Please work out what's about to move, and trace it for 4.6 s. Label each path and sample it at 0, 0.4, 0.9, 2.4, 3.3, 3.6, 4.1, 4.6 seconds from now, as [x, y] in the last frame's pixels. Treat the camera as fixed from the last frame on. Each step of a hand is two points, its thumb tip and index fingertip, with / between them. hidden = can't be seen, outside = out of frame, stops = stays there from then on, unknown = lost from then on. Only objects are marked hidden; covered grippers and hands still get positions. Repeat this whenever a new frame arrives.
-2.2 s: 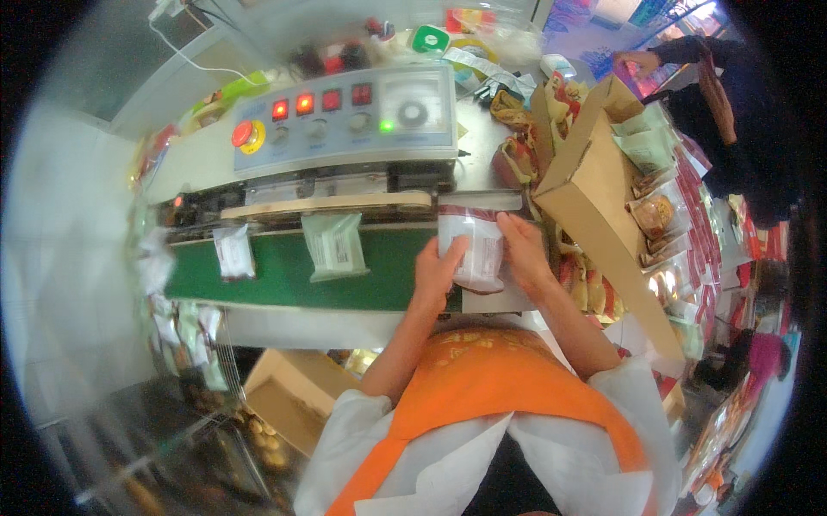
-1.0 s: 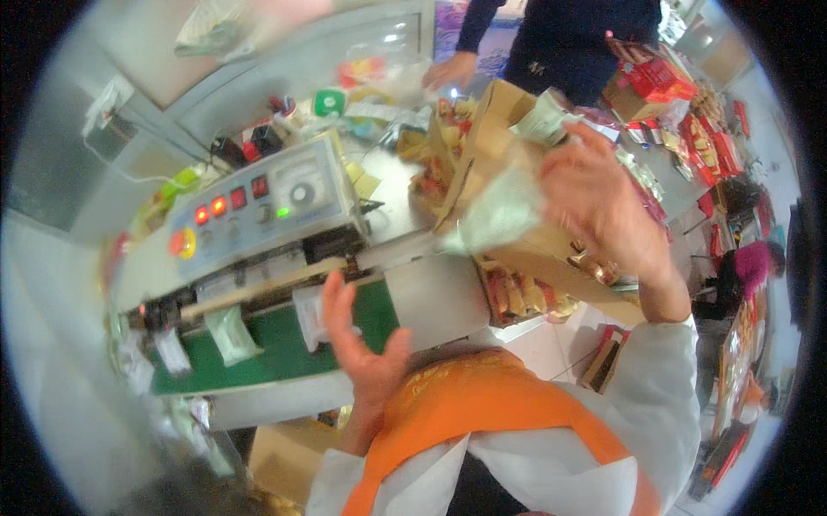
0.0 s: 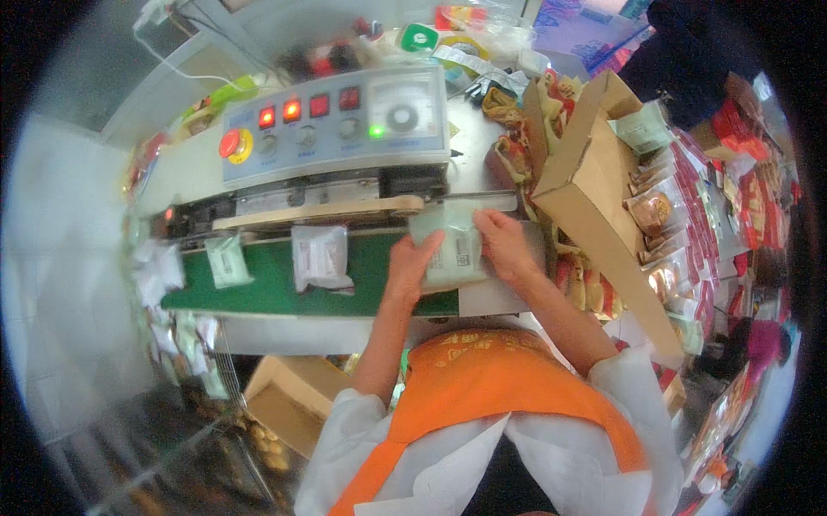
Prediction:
pale green pastry packet: [448, 243] [249, 265] stops
white pastry packet with red top: [650, 206] [650, 206] [668, 185] [464, 271] [484, 265] [454, 241] [424, 241] [424, 241]
white pastry packet with red top: hidden hidden hidden [608, 209] [608, 209] [608, 209] [608, 209] [552, 274]
shallow cardboard box: [607, 206] [607, 206] [607, 206] [579, 145] [576, 162] stops
left hand: [439, 234]/[436, 232] [381, 251]/[369, 237] [441, 261]/[419, 227] [457, 288]/[456, 256] [483, 275]/[466, 259] [444, 240]/[437, 238] [403, 253]/[371, 232] [470, 259]/[470, 216]
right hand: [477, 214]/[469, 220] [608, 252]/[600, 238] [689, 208]/[696, 207] [496, 122]/[505, 130] [508, 241]/[498, 239] [486, 217]/[472, 223] [635, 178]/[641, 162] [603, 295]/[599, 284]

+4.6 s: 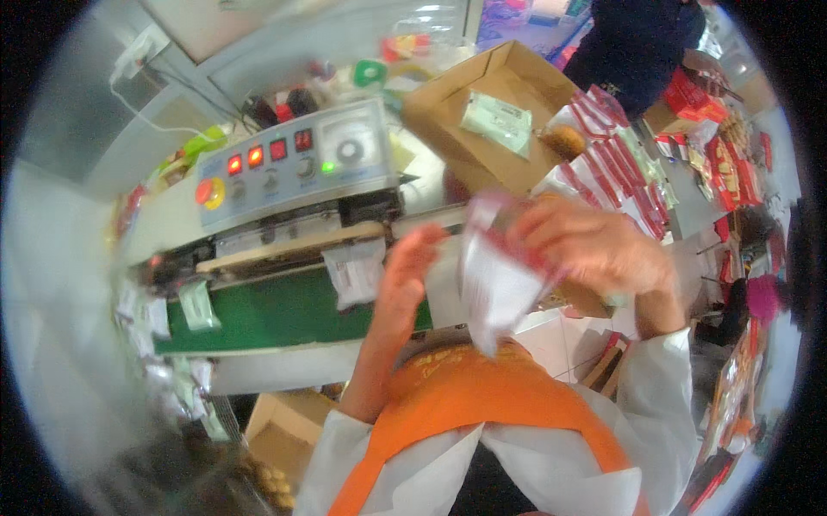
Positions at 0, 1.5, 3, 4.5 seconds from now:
white pastry packet with red top: [501, 271] [199, 305] stops
pale green pastry packet: [498, 123] [493, 120] [421, 262] [238, 298]
white pastry packet with red top: [571, 187] [571, 187] [571, 187] [435, 247]
left hand: [426, 272]/[424, 233] [365, 279]/[344, 269] [415, 258]/[414, 258] [450, 273]/[428, 251]
right hand: [551, 279]/[546, 270] [489, 103]/[465, 91] [447, 225]/[431, 238] [496, 240]/[493, 237]

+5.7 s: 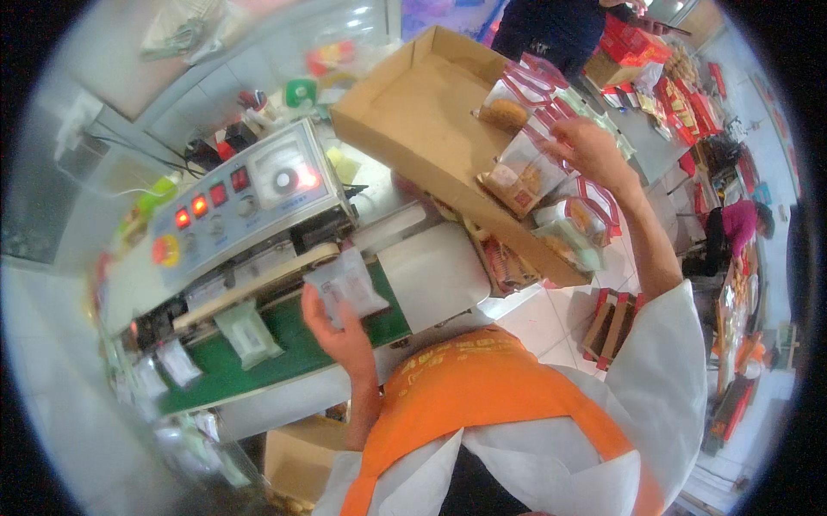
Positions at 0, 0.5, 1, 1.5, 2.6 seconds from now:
white pastry packet with red top: [345, 286] [243, 340] stops
white pastry packet with red top: [523, 174] [511, 156] [390, 269] [376, 269] [337, 301]
pale green pastry packet: [566, 241] [566, 241] [566, 241] [566, 241] [569, 217]
left hand: [343, 305]/[311, 290] [431, 293]/[402, 270] [405, 287]/[382, 268] [375, 274]/[369, 273] [447, 301]/[423, 275]
right hand: [553, 146]/[559, 139] [551, 136]/[556, 148] [434, 231]/[429, 217] [399, 233]/[391, 244] [611, 228]/[615, 221]

